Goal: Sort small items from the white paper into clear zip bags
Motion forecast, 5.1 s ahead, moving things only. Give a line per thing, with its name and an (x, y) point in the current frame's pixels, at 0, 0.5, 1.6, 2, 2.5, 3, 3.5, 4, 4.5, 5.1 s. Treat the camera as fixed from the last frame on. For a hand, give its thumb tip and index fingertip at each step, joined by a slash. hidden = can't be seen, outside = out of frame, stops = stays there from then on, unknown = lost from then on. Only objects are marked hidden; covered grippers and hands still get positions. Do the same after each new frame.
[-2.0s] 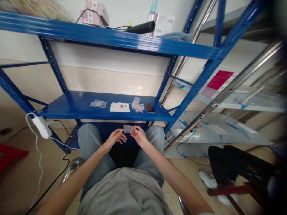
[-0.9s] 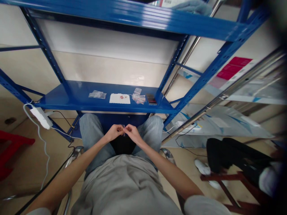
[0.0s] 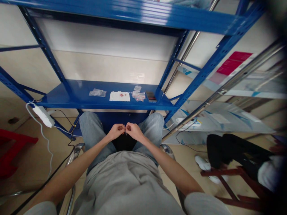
small clear zip bag: (125, 128) (125, 127) (126, 121) (124, 121) (122, 120) (116, 118) (100, 90) (100, 92) stops
left hand: (125, 130)/(125, 131) (123, 130)/(123, 131) (123, 122)/(122, 121) (122, 123)/(122, 118) (119, 120)/(121, 117) (113, 117)/(114, 117) (100, 89)/(97, 88) (100, 92)/(96, 88) (113, 97)/(115, 92) (114, 99)/(115, 95)
right hand: (127, 129)/(126, 130) (127, 128)/(126, 123) (133, 117)/(127, 118) (130, 120)/(126, 122) (127, 120)/(123, 120) (125, 118)/(126, 122) (129, 86)/(130, 88) (124, 88)/(124, 90) (155, 90)/(158, 89) (148, 95)/(153, 88)

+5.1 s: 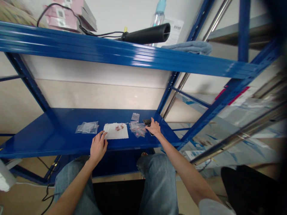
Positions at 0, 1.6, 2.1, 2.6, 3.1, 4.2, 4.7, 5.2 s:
small clear zip bag: hidden (136, 122) (121, 190) (125, 189) (121, 186) (120, 187) (124, 175) (123, 180)
left hand: (106, 139)/(108, 132) (108, 174)/(113, 167) (113, 182)/(116, 186) (121, 195)/(120, 194) (122, 187)/(121, 188) (119, 196)/(119, 200) (115, 178)/(114, 169) (118, 186)/(117, 179)
right hand: (147, 126)/(152, 118) (138, 124)/(137, 124) (128, 187)/(122, 184) (133, 187)/(125, 182) (123, 185)/(122, 188) (124, 191)/(120, 184) (132, 177)/(129, 168) (133, 174)/(131, 159)

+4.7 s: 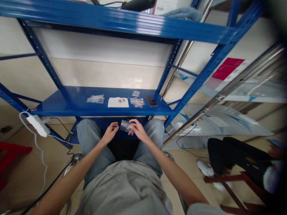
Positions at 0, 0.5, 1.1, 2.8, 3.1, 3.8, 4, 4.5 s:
small clear zip bag: (126, 126) (125, 128) (128, 130) (101, 106) (98, 95) (97, 99) stops
left hand: (119, 126)/(119, 124) (121, 128)/(121, 128) (125, 131)/(127, 127) (101, 106)/(101, 108) (96, 94)/(96, 96) (122, 105)/(124, 100) stops
right hand: (131, 127)/(130, 122) (132, 124)/(132, 117) (135, 127)/(131, 130) (125, 108)/(127, 112) unknown

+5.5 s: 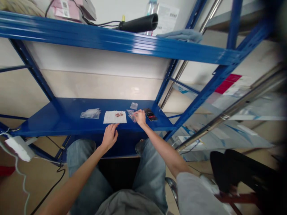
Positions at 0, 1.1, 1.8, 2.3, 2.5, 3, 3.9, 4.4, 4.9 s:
small clear zip bag: (132, 114) (116, 170) (119, 167) (119, 165) (118, 164) (119, 165) (120, 165) (122, 154) (121, 155)
left hand: (116, 131)/(119, 125) (121, 170)/(120, 171) (117, 168)/(119, 157) (121, 166)/(121, 168) (120, 164)/(121, 167) (121, 165)/(120, 170) (117, 167)/(116, 172) (114, 156)/(114, 155) (116, 157)/(116, 155)
right hand: (134, 115)/(133, 116) (121, 164)/(120, 163) (121, 165)/(122, 164) (121, 165)/(121, 163) (120, 167)/(120, 163) (119, 168)/(120, 160) (123, 166)/(120, 155) (128, 157)/(126, 153) (128, 155)/(125, 151)

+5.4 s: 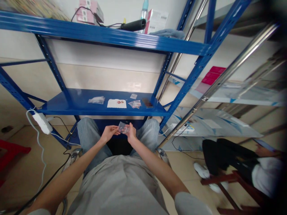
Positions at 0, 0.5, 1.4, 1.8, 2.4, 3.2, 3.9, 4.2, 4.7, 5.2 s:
small clear zip bag: (123, 128) (118, 126) (113, 114) (98, 97) (98, 100) stops
left hand: (120, 128)/(119, 128) (115, 125)/(116, 125) (112, 114)/(112, 116) (98, 96)/(98, 99) (119, 105)/(121, 101) (121, 107)/(122, 103) (120, 106)/(121, 102) (117, 100)/(119, 97) (119, 99)/(120, 101) (118, 99)/(119, 100)
right hand: (130, 123)/(126, 126) (124, 124)/(120, 126) (125, 114)/(125, 118) (125, 95)/(123, 96) (121, 93)/(120, 95) (117, 94)/(116, 97) (121, 95)/(120, 97) (134, 94)/(132, 95) (140, 97)/(138, 98) (135, 99)/(133, 98)

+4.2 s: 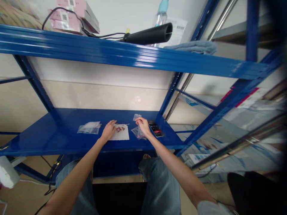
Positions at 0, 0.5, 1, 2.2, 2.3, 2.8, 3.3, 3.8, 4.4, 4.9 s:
small clear zip bag: hidden hidden hidden hidden hidden hidden hidden (140, 133) (128, 161) (120, 184)
left hand: (115, 127)/(118, 122) (117, 125)/(118, 126) (117, 124)/(118, 126) (114, 124)/(116, 124) (113, 126)/(115, 126) (110, 129)/(111, 130) (109, 131)/(111, 131) (112, 163)/(115, 163) (115, 182)/(117, 171) (117, 186)/(117, 186)
right hand: (137, 120)/(135, 121) (146, 124)/(143, 126) (139, 125)/(135, 124) (127, 121)/(125, 120) (126, 121)/(123, 120) (118, 128)/(117, 129) (117, 128)/(115, 128) (143, 133)/(142, 132) (133, 164)/(132, 162) (132, 176)/(130, 173)

